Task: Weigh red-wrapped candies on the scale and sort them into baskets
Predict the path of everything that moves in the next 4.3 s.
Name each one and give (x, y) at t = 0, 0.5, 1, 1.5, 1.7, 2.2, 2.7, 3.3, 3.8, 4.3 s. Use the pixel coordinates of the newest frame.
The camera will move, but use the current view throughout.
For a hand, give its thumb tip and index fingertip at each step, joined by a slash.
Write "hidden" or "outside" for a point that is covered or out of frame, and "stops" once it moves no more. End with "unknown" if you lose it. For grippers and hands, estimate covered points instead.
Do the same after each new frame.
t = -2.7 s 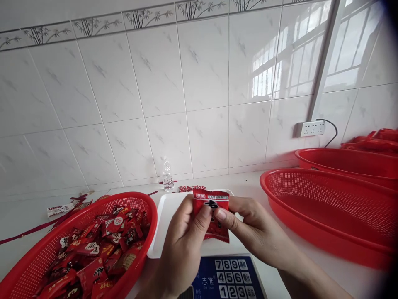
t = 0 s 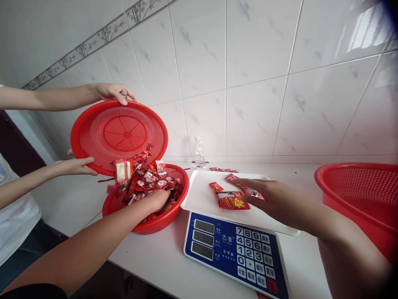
red and white wrapped candy: hidden hidden hidden hidden hidden hidden hidden (157, 185) (198, 192) (219, 196)
left hand: (170, 191)/(167, 200) (163, 193)/(165, 184) (166, 182)/(165, 186) (169, 181)/(163, 184) (174, 178)/(167, 184) (157, 203)/(159, 197) (158, 196)/(156, 192) (158, 185)/(160, 186) (191, 187)/(195, 185) (212, 188)/(221, 193)
right hand: (245, 193)/(230, 179) (244, 193)/(230, 180) (242, 193)/(230, 180) (244, 194)/(230, 180) (243, 194)/(230, 181) (243, 192)/(231, 179) (244, 193)/(231, 179) (246, 194)/(232, 180) (218, 202)/(212, 190) (226, 199)/(219, 197)

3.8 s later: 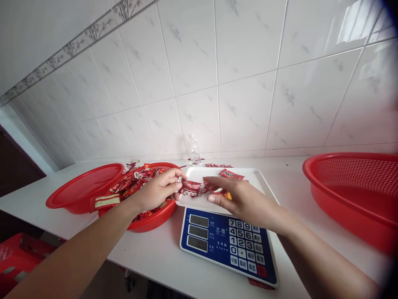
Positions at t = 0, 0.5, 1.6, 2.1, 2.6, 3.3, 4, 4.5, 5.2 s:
red snack packet with yellow print: (228, 195) (228, 195) (217, 193) (250, 170) (371, 218) (371, 218) (371, 218) hidden hidden
small orange-red candy: (209, 182) (209, 182) (209, 182) (209, 182) (209, 182) (194, 186) hidden hidden hidden
red candy packet with white lettering: (231, 174) (231, 174) (231, 174) (231, 174) (231, 174) (197, 178) (219, 176) hidden hidden
dark red wrapped candy: (198, 189) (198, 189) (198, 189) (198, 189) (198, 189) (190, 193) (214, 176) hidden hidden
red and white wrapped candy: (190, 188) (208, 190) hidden hidden hidden hidden hidden hidden hidden
left hand: (183, 184)/(188, 181) (201, 183)/(210, 188) (179, 211)/(186, 206) (180, 211)/(186, 210) (181, 211)/(187, 209) (182, 211)/(188, 209) (184, 210)/(189, 209) (184, 211)/(189, 210) (194, 218)/(201, 216)
right hand: (208, 196)/(204, 185) (215, 193)/(209, 191) (222, 196)/(214, 189) (262, 165)/(262, 171) (370, 173)/(388, 177) (187, 191)/(191, 183) (212, 172)/(215, 177) unknown

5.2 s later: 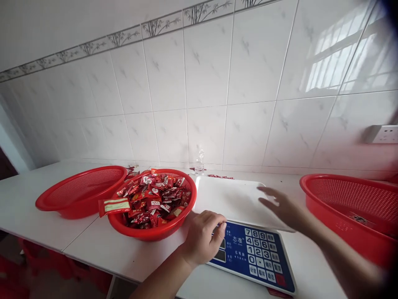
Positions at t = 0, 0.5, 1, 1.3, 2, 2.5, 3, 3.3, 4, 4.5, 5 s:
red candy packet with white ends: hidden hidden (190, 172) (242, 201) (256, 199) (254, 202) stops
red and black wrapped candy: hidden hidden hidden hidden hidden hidden hidden hidden (204, 185) (235, 209) (235, 209)
left hand: (221, 224)/(227, 224) (184, 186)/(183, 183) (188, 175)/(191, 171) (242, 198)/(239, 194) (215, 181)/(213, 186) (185, 207)/(182, 207) unknown
right hand: (261, 197)/(258, 190) (254, 206)/(248, 203) (256, 205)/(248, 202) (260, 211)/(246, 205) (268, 196)/(260, 203) (261, 202)/(252, 199) (259, 203)/(252, 202) (259, 202)/(252, 202) (258, 204)/(250, 202) (258, 205)/(250, 201) (255, 206)/(248, 204)

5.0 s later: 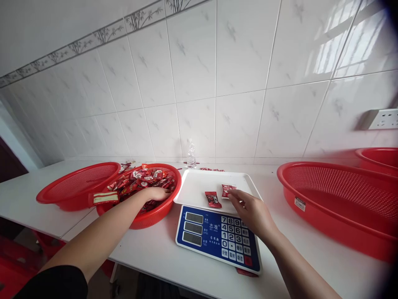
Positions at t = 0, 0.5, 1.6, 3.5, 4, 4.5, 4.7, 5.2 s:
left hand: (173, 197)/(173, 198) (170, 195)/(165, 193) (208, 172)/(210, 171) unknown
right hand: (230, 196)/(226, 194) (231, 195)/(226, 193) (237, 190)/(231, 188) (236, 192)/(231, 192) stops

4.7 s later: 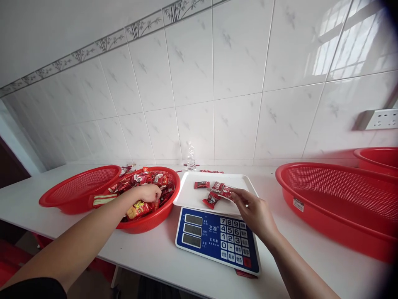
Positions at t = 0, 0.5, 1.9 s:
small orange-red candy: hidden (170, 182) (213, 191)
left hand: (160, 203)/(157, 202) (169, 182)/(167, 180) (198, 200)/(201, 187)

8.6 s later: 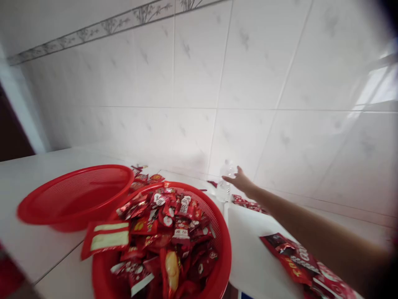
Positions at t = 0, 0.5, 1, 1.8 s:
large red wafer packet: (108, 237) (116, 233) (198, 228) (230, 183)

